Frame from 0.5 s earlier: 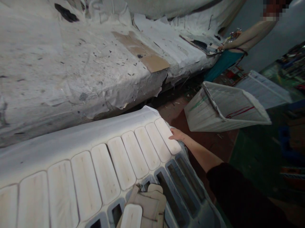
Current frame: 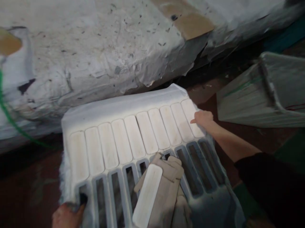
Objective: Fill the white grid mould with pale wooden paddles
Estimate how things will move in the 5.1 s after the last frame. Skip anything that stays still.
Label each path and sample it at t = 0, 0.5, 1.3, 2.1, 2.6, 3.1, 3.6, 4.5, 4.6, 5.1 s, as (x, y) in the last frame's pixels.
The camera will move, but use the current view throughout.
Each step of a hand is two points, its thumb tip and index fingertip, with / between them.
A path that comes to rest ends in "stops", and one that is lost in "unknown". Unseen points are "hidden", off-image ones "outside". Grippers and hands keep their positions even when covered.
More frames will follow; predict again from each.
pale paddle with beige flap: (147, 196) (147, 196) (152, 206) outside outside outside (82, 221) (87, 215) (78, 220) (82, 220)
right hand: (190, 123)/(197, 118) (170, 162)/(172, 163) (138, 209)/(139, 210) unknown

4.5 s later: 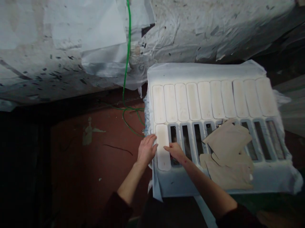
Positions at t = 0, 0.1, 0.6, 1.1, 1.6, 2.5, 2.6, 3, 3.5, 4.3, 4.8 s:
pale paddle with beige flap: (228, 141) (228, 141) (228, 141) (224, 141) (222, 140) (199, 149) (187, 153) (179, 147) (177, 147) stops
left hand: (157, 144)/(157, 137) (162, 142)/(163, 134) (172, 146)/(174, 136) (178, 149)/(177, 135) (178, 150)/(175, 136) (171, 145)/(172, 135) (170, 145)/(172, 134) (173, 145)/(172, 134) (171, 145)/(172, 134) (171, 145)/(172, 134) (179, 149)/(181, 137)
right hand: (164, 146)/(167, 151) (164, 146)/(167, 151) (169, 154)/(173, 155) (253, 151)/(240, 140) (257, 145)/(244, 139) (213, 166)/(207, 169) (200, 165)/(195, 169) (187, 153)/(187, 160) (183, 153)/(184, 157) (182, 144)/(181, 146) (181, 144)/(181, 146)

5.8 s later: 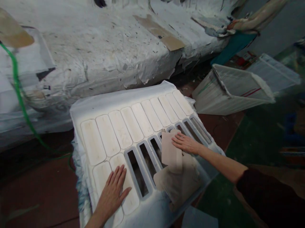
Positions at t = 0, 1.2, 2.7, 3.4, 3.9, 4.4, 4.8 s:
pale paddle with beige flap: (172, 149) (144, 177) (139, 174) stops
left hand: (131, 187)/(126, 170) (132, 187)/(126, 170) (129, 180)/(127, 167) (129, 180)/(127, 166) (129, 180)/(128, 166) (137, 181)/(136, 166) (141, 182)/(139, 167)
right hand: (179, 146)/(172, 144) (142, 195)/(144, 199) (141, 176)/(144, 178) (141, 175)/(146, 177) (141, 176)/(144, 179) (141, 175)/(143, 177) (145, 174)/(149, 173)

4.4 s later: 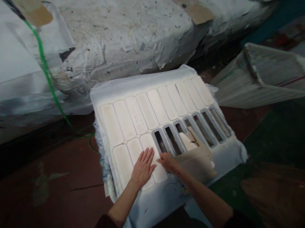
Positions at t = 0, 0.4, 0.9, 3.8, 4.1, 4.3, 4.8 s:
pale paddle with beige flap: (189, 142) (189, 142) (189, 142) (194, 171) (183, 150) (178, 154) (168, 151)
stack of beige-flapped paddles: (196, 166) (196, 166) (196, 166) (128, 216) (133, 203) (136, 196) (135, 188)
left hand: (155, 164)/(154, 151) (158, 165)/(156, 152) (159, 164)/(158, 151) (149, 182)/(157, 175) unknown
right hand: (157, 159)/(159, 161) (162, 159)/(165, 159) (199, 148)/(204, 139) (202, 178)/(201, 181) (186, 157)/(190, 163) (182, 159)/(187, 165) (170, 149)/(174, 153)

